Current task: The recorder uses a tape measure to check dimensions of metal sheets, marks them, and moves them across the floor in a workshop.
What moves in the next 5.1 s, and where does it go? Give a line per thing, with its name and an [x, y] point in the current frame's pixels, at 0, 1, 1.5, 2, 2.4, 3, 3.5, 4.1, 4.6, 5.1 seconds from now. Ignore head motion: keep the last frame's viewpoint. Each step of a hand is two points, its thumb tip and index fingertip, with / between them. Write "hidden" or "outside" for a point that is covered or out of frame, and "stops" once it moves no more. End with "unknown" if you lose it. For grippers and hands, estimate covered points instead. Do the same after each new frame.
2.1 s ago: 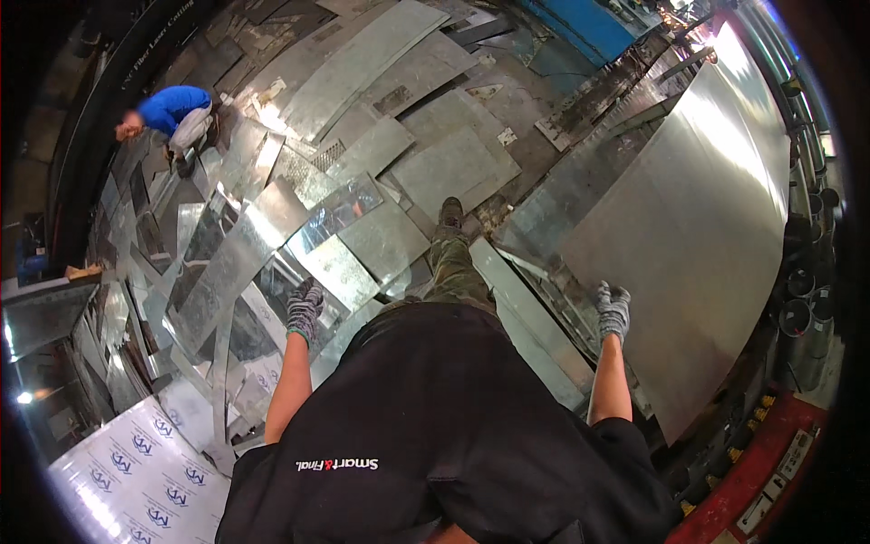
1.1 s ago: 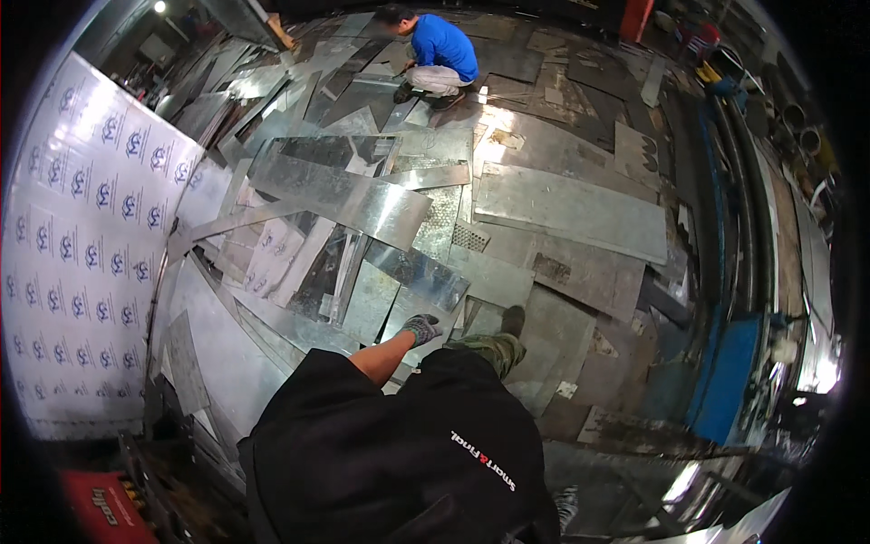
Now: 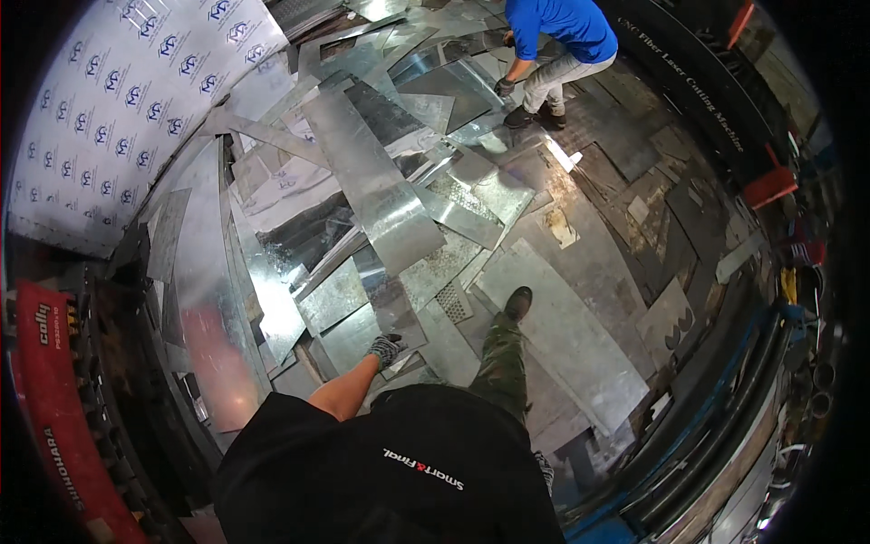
left hand: [406, 343]/[400, 339] [466, 282]/[458, 284] [515, 57]/[503, 62] [549, 255]/[542, 267] [520, 215]/[510, 222] [443, 261]/[436, 268] [482, 222]/[475, 230] [505, 158]/[496, 163] [508, 134]/[500, 143] [489, 113]/[483, 118]
right hand: [530, 454]/[529, 454] [641, 221]/[636, 231] [639, 168]/[640, 178] [607, 91]/[608, 97] [562, 103]/[564, 111] [569, 117]/[572, 127] [554, 110]/[557, 119] [582, 89]/[586, 95] [606, 96]/[608, 105] [567, 43]/[565, 51]

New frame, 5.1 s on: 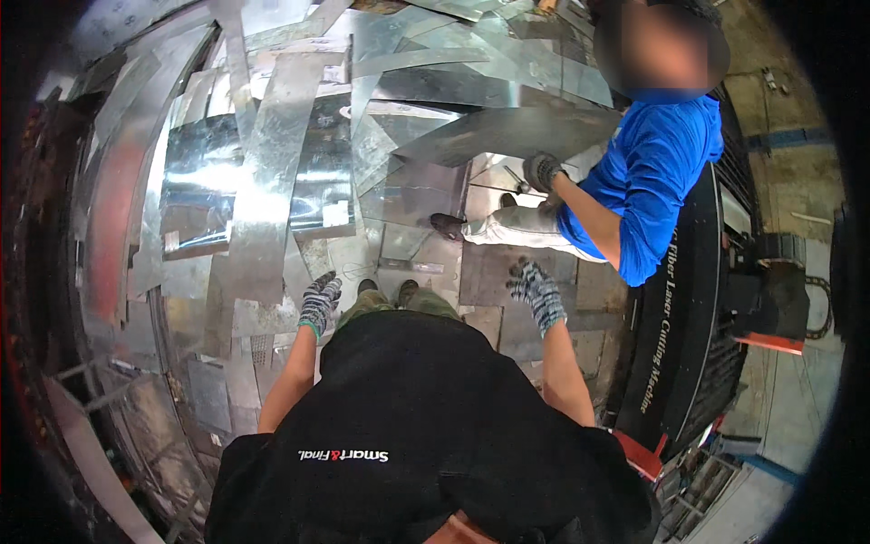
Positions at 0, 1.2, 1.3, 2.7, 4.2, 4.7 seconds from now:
dark notched steel sheet: [506, 136] [516, 15] [509, 13] [315, 143] [219, 162] [118, 144]
left hand: [339, 281]/[337, 274] [431, 30]/[431, 27] [419, 23]/[419, 22] [152, 125]/[153, 135] [165, 193]/[162, 211] [89, 181]/[87, 196]
right hand: [528, 262]/[518, 261] [449, 156]/[440, 141] [454, 153]/[446, 138] [281, 113]/[271, 102] [271, 117]/[281, 119] [181, 91]/[193, 87]

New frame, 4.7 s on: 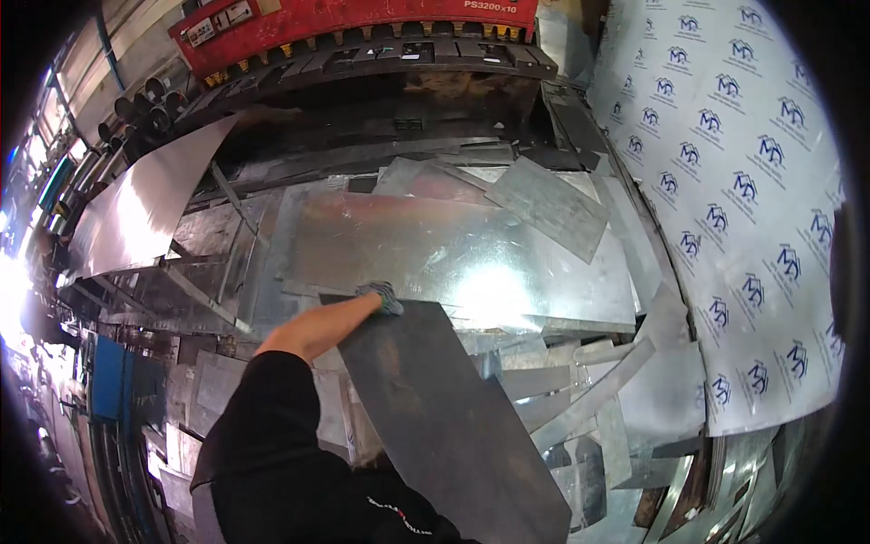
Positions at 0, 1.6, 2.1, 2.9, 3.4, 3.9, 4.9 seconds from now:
dark notched steel sheet: [446, 422] [452, 111] [433, 94] [439, 81] [440, 82] [432, 72] [440, 75]
left hand: [402, 314]/[384, 298] [334, 106]/[331, 118] [324, 118]/[318, 129] [374, 89]/[371, 99] [380, 95]/[378, 106] [372, 75]/[362, 79] [386, 55]/[381, 54]
right hand: [536, 439]/[542, 443] [570, 93]/[578, 99] [515, 60]/[511, 60] [494, 54]/[500, 57] [453, 57]/[459, 52] stops

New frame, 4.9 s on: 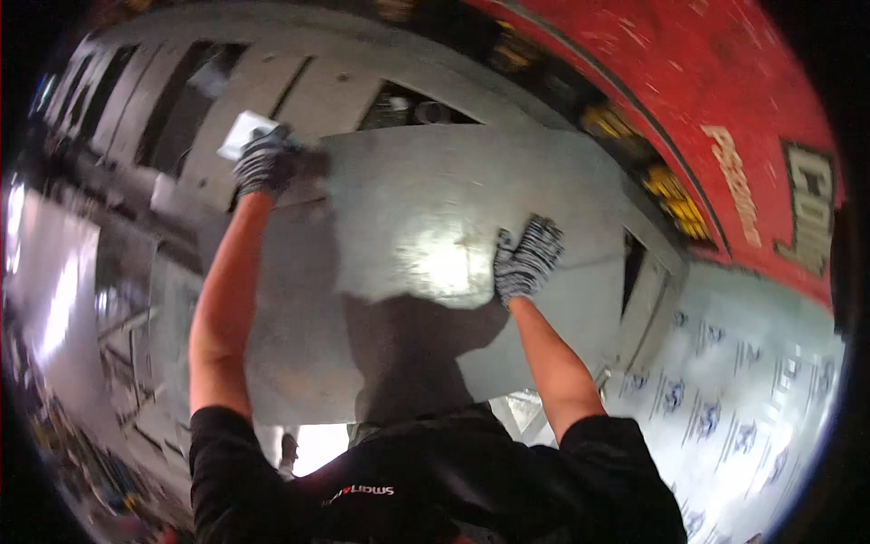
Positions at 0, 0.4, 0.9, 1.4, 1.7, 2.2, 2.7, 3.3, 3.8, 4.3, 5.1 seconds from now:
dark notched steel sheet: [428, 265] [427, 267] [443, 256] [460, 263] [456, 267] [426, 260] [426, 260] [426, 260] [426, 260] [466, 268] [504, 310]
black tape measure with green blade: [276, 141] [275, 141] [273, 135] [243, 117] [305, 173] [453, 348] [450, 364] [390, 457] [434, 433] [527, 387] [545, 393]
teal marker pen: [294, 145] [298, 146] [292, 143] [251, 112] [329, 141] [477, 300] [445, 331] [544, 301] [577, 258] [617, 289] [618, 297]
left hand: [293, 153]/[284, 131] [299, 150]/[289, 132] [298, 137]/[282, 125] [260, 110]/[243, 101] [315, 173]/[309, 155] [470, 348]/[463, 328] [476, 365]/[436, 334] [394, 450]/[397, 441] [439, 423]/[438, 417] [529, 374]/[522, 364] [539, 386]/[541, 376]
right hand: [506, 233]/[542, 215] [504, 232]/[540, 216] [500, 234]/[535, 215] [498, 234]/[530, 214] [499, 235]/[528, 214] [466, 306]/[454, 301] [456, 349]/[436, 342] [533, 299]/[526, 303] [571, 251]/[562, 251] [609, 285]/[599, 287] [611, 287]/[603, 289]

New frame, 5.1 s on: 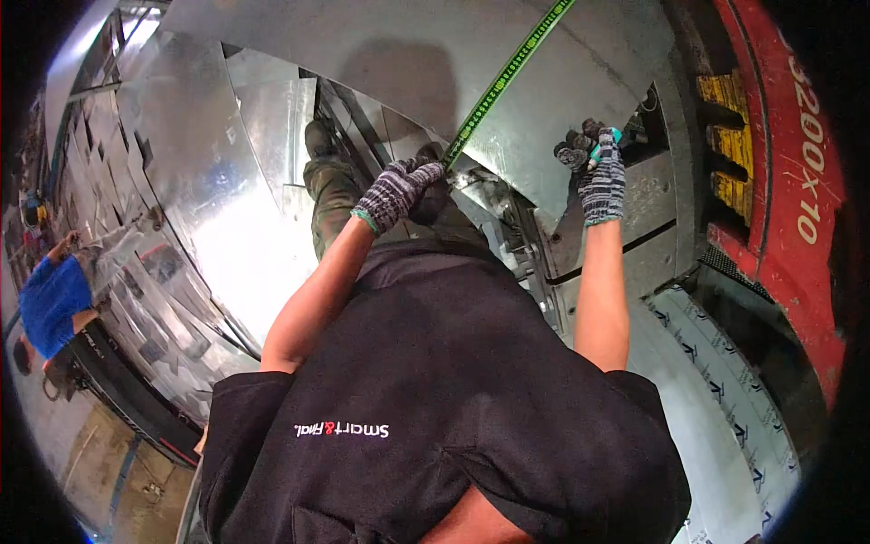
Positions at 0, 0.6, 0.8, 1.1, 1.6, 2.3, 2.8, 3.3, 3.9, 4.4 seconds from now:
dark notched steel sheet: [455, 61] [488, 53] [489, 54] [486, 52] [434, 1] outside outside outside [390, 6] [382, 20]
black tape measure with green blade: [428, 201] [436, 202] [436, 203] [440, 204] [423, 185] [287, 139] [176, 77] [175, 34] [172, 73] [171, 145]
teal marker pen: [606, 144] [612, 144] [612, 145] [611, 146] [604, 142] [601, 136] [504, 34] [512, 50] [504, 51] [491, 65]
left hand: [428, 180]/[440, 171] [440, 174]/[449, 171] [444, 172]/[449, 171] [447, 171]/[443, 170] [417, 157]/[433, 152] [272, 109]/[286, 104] [166, 55]/[174, 57] [178, 15]/[183, 18] [170, 56]/[178, 59] [173, 131]/[176, 133]
right hand: [604, 128]/[591, 127] [613, 128]/[595, 124] [611, 128]/[595, 124] [612, 131]/[597, 125] [602, 128]/[587, 126] [593, 123]/[584, 125] [509, 24]/[493, 26] [526, 39]/[499, 40] [506, 36]/[490, 37] [497, 49]/[479, 58]

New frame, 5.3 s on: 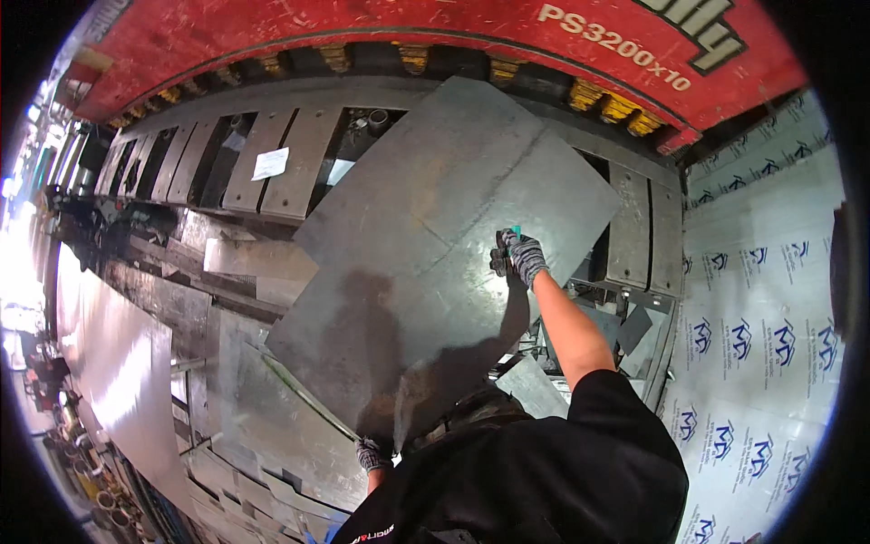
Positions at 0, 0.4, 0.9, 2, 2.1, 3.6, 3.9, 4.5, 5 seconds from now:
dark notched steel sheet: [428, 265] [427, 258] [427, 279] stops
black tape measure with green blade: [377, 446] [365, 445] [338, 464] [309, 449] [306, 442] [445, 347] [459, 363] [389, 224] [389, 187]
teal marker pen: [514, 234] [590, 162] [587, 195] [528, 106] [528, 104] [540, 95] [534, 102] [516, 123] [549, 103]
left hand: [372, 435]/[375, 441] [357, 428]/[358, 423] [317, 444]/[329, 442] [289, 442]/[298, 437] [281, 435]/[290, 430] [452, 326]/[462, 334] [471, 354]/[466, 350] [395, 219]/[389, 223] [399, 179]/[392, 180]
right hand: [507, 227]/[500, 240] [584, 161]/[591, 159] [585, 193]/[591, 196] [521, 102]/[527, 98] [520, 101]/[526, 97] [534, 100]/[531, 97] [527, 106]/[518, 108] [514, 110]/[504, 113] [535, 101]/[536, 108]

